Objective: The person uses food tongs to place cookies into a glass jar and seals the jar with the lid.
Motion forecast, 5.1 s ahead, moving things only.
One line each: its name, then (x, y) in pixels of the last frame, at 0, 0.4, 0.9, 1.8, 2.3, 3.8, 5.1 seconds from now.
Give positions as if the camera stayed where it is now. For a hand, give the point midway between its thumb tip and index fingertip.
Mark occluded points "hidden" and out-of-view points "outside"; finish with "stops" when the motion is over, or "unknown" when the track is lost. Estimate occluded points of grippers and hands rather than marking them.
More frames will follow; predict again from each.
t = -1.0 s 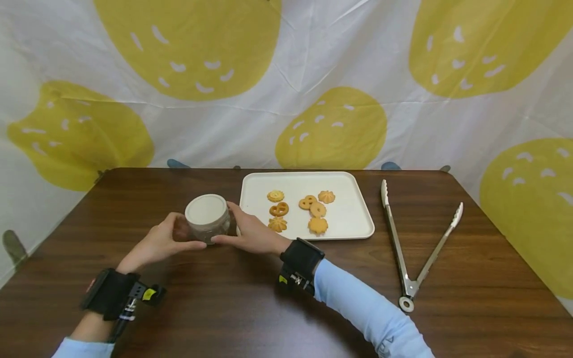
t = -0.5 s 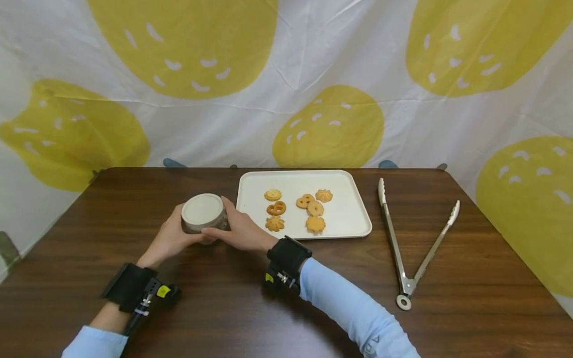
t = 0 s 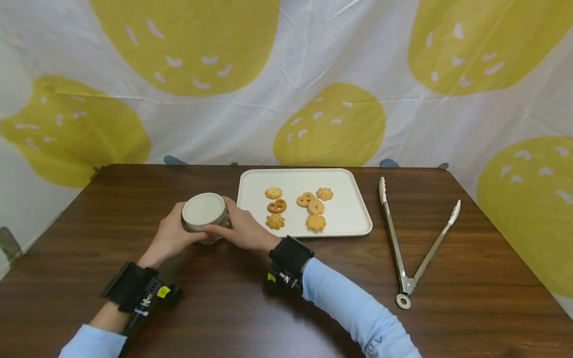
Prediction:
clear glass jar: (208, 228) (220, 234) (249, 246) (295, 260) (305, 264) stops
white round jar lid: (203, 210) (217, 215) (247, 228) (295, 246) (305, 250) stops
left hand: (203, 214) (214, 221) (245, 233) (291, 249) (299, 252) stops
right hand: (213, 209) (224, 214) (250, 224) (290, 242) (297, 246) (289, 246) (291, 244)

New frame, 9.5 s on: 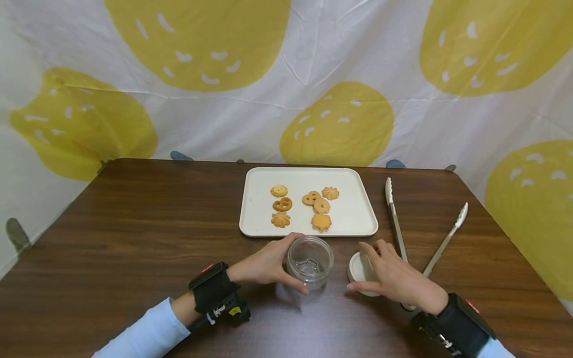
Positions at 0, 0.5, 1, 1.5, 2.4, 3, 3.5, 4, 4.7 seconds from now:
metal tongs with white tips: (419, 248) (419, 248) (419, 248) (418, 248) (426, 246) (414, 210) (402, 218) (401, 226) (402, 239)
right hand: (346, 257) (394, 231) (403, 234) (403, 225) (413, 224) (394, 215) (381, 214) (383, 224) (385, 244)

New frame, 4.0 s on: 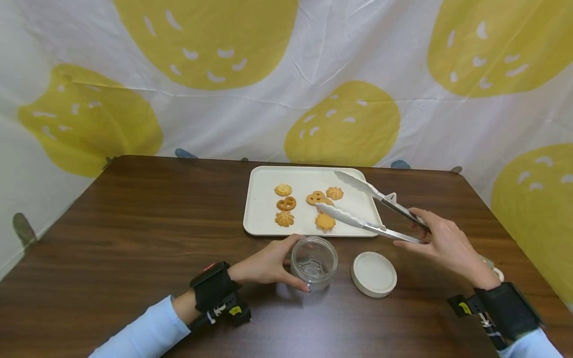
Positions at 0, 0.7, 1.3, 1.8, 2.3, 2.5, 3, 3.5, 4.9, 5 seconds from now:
metal tongs with white tips: (406, 228) (408, 241) (407, 242) (411, 242) (420, 244) (422, 245) (423, 264) (417, 271) (413, 269) (416, 264)
scalloped golden cookie: (325, 222) (325, 222) (326, 214) (328, 213) (329, 205) (329, 206) (320, 234) (312, 249) (309, 270) (309, 270)
right hand: (388, 225) (389, 245) (387, 244) (387, 241) (398, 241) (402, 243) (405, 260) (401, 268) (396, 265) (396, 259)

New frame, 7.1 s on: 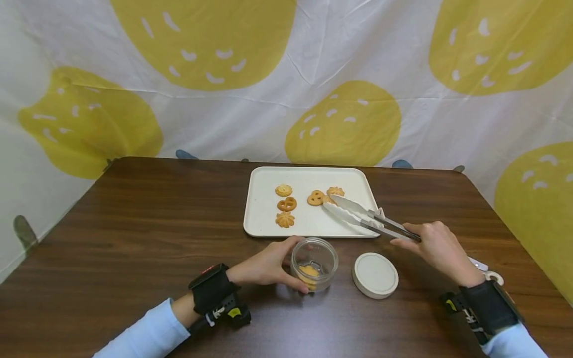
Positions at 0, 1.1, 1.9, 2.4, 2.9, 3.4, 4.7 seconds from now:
metal tongs with white tips: (407, 234) (421, 243) (428, 268) (423, 274) (424, 274) (420, 274) (425, 235)
round ring cookie: (329, 201) (332, 203) (314, 243) (310, 255) (310, 256) (311, 282) (311, 282)
right hand: (384, 232) (399, 241) (412, 265) (408, 272) (409, 271) (407, 271) (406, 233)

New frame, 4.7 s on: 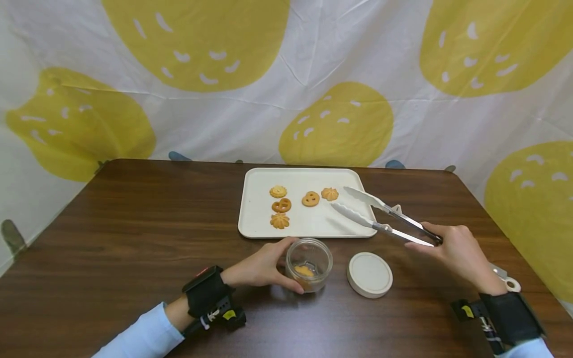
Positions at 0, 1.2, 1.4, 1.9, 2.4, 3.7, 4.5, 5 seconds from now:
metal tongs with white tips: (418, 234) (404, 225) (404, 225) (403, 224) (407, 226) (430, 253) (424, 270) (422, 270)
flower-shaped swirl cookie: (329, 194) (329, 194) (329, 194) (327, 193) (329, 196) (323, 214) (307, 255) (307, 265)
right hand: (399, 232) (384, 220) (383, 220) (383, 220) (386, 224) (410, 250) (405, 267) (403, 268)

